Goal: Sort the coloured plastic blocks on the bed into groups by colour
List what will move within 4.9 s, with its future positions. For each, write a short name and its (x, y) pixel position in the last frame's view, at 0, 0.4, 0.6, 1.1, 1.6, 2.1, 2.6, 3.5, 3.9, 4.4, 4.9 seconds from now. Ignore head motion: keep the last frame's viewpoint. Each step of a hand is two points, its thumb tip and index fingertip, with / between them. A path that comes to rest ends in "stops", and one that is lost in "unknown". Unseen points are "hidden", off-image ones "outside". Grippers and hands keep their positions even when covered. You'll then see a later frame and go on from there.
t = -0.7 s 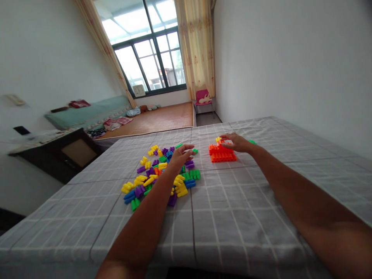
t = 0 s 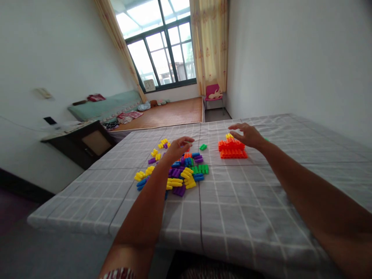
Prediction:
blue plastic block: (199, 177) (199, 177) (199, 177) (199, 177) (199, 177) (199, 177) (199, 177) (200, 178) (201, 167) hidden hidden
heap of mixed-colour plastic blocks: (173, 170) (174, 170) (173, 168) (162, 167) (164, 163) (164, 166) (167, 165) (167, 161) stops
left hand: (193, 146)/(195, 143) (183, 167)/(189, 162) (177, 158)/(181, 153) (185, 193)/(193, 189) (173, 163)/(177, 162) (155, 181)/(158, 170) (164, 161)/(169, 152) (193, 188)/(199, 190) (208, 186)/(212, 184) (198, 175)/(199, 175) (197, 176)/(200, 176)
right hand: (231, 133)/(228, 130) (209, 169)/(202, 165) (204, 176)/(198, 169) (203, 169)/(204, 164) (207, 162)/(206, 161) (207, 163)/(205, 162) (208, 163)/(206, 162) (225, 126)/(224, 126) (222, 130)/(221, 130) (195, 144)/(194, 144) (224, 135)/(225, 134)

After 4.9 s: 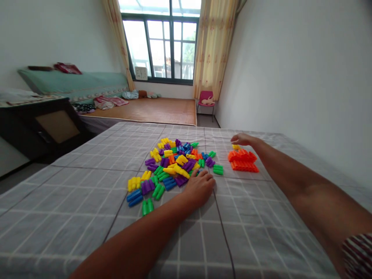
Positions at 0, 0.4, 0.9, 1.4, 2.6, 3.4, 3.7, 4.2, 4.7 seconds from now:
green plastic block: (195, 144) (195, 144) (195, 144) (195, 144) (275, 144) (264, 149) (269, 149) (271, 152) (271, 155)
right hand: (232, 144)/(232, 143) (236, 148)/(234, 145) (248, 134)/(246, 132) (206, 142)/(201, 140) (270, 141)/(271, 143) (266, 146)/(264, 146) (264, 150)/(266, 147) (268, 155)/(269, 151) (256, 143)/(255, 143)

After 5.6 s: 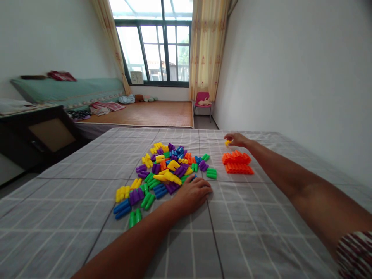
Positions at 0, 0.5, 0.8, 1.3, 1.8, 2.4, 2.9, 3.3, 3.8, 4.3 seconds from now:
yellow plastic block: hidden hidden hidden hidden (186, 157) (192, 166) (233, 144) (228, 145) stops
left hand: (208, 197)/(213, 195) (209, 196)/(213, 194) (208, 196)/(213, 195) (203, 192)/(208, 190) stops
right hand: (229, 145)/(225, 141) (230, 149)/(226, 145) (228, 147)/(223, 144) (191, 153)/(187, 153) (186, 160)/(182, 157) (193, 171)/(188, 164) (233, 147)/(232, 143) (225, 151)/(225, 144) (227, 149)/(223, 141) (227, 144)/(222, 137)

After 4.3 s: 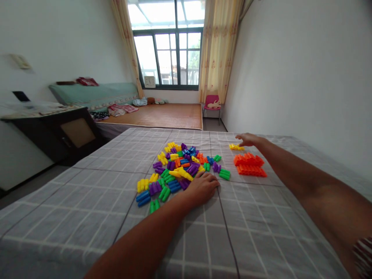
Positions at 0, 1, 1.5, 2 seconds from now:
yellow plastic block: (174, 157) (189, 153) (192, 153) (246, 141)
right hand: (239, 146)/(234, 139) (191, 152)/(183, 151) (195, 154)/(188, 149) (246, 142)/(240, 140)

